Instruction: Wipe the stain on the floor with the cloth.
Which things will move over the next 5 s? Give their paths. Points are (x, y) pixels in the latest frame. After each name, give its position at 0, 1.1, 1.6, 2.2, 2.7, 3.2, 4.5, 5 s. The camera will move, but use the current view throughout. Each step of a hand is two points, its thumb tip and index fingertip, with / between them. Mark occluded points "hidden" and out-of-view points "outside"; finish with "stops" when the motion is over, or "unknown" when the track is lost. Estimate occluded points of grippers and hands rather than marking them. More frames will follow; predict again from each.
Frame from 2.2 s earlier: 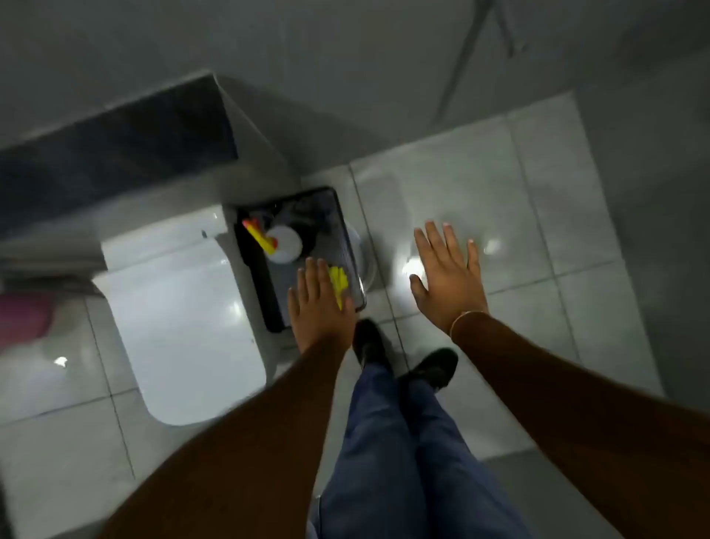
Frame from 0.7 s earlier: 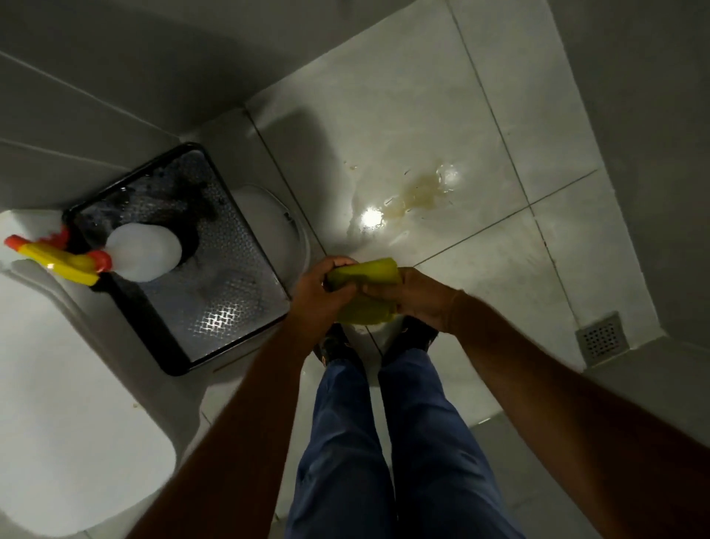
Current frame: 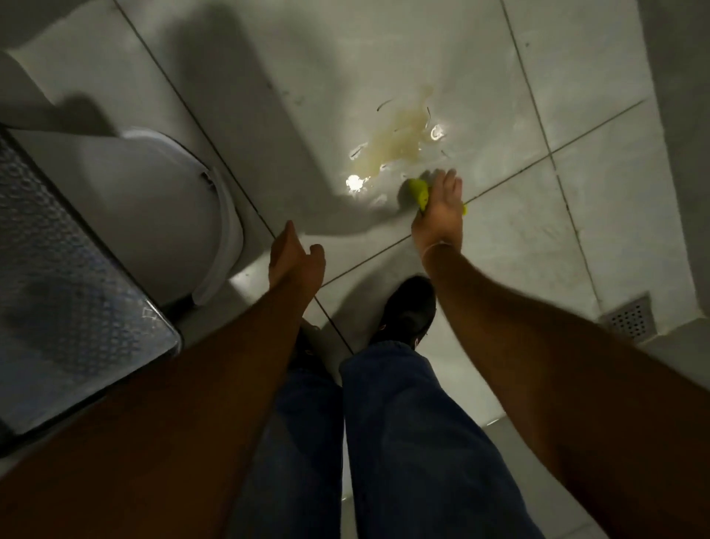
yellow cloth: (427, 194) hidden hidden (362, 188) (347, 170) (432, 119) (439, 161) (359, 145)

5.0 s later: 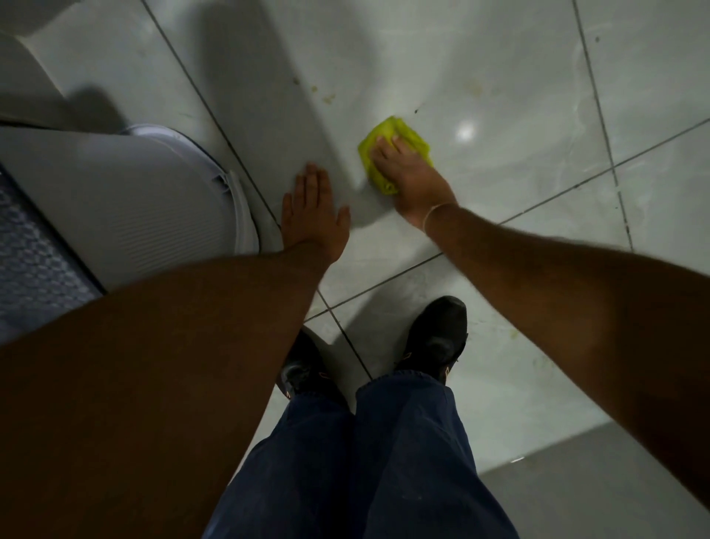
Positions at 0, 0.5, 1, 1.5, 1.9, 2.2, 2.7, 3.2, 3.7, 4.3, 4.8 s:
yellow cloth: (393, 151) (462, 100) (453, 135) (403, 143) (481, 119) (366, 189) (399, 140) (416, 141) (421, 204) (314, 117) (341, 40)
left hand: (343, 209)/(316, 173) (341, 209)/(316, 172) (344, 210)/(320, 176) (345, 212)/(322, 177) (343, 213)/(321, 178) (336, 215)/(319, 178) (331, 217)/(318, 179) (330, 214)/(319, 179) (330, 217)/(318, 182) (323, 202)/(304, 168) (340, 202)/(306, 167)
right hand: (398, 184)/(374, 152) (437, 146)/(447, 92) (442, 176)/(442, 124) (402, 178)/(385, 137) (451, 151)/(476, 106) (378, 210)/(347, 189) (400, 170)/(380, 133) (417, 167)/(401, 130) (411, 236)/(414, 190) (317, 139)/(296, 116) (335, 87)/(324, 35)

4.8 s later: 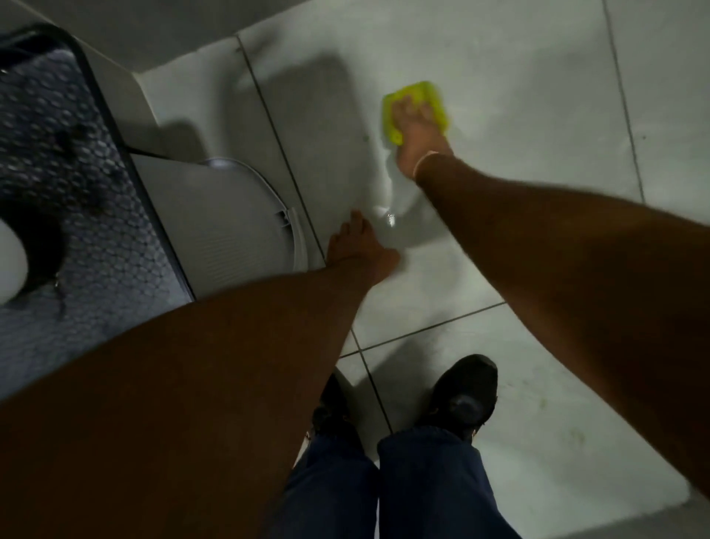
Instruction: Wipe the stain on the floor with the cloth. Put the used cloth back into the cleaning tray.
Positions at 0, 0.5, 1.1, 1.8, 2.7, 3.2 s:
yellow cloth: (414, 111) (443, 121) (535, 210) (581, 256) (384, 431) (111, 384)
left hand: (391, 251)/(362, 214) (385, 256)/(361, 217) (371, 261)/(360, 227) (366, 272)/(361, 231) outside/(171, 398) outside
right hand: (402, 148)/(398, 105) (432, 158)/(431, 113) (510, 243)/(529, 200) (559, 286)/(577, 246) (386, 461)/(368, 360) (100, 486)/(74, 385)

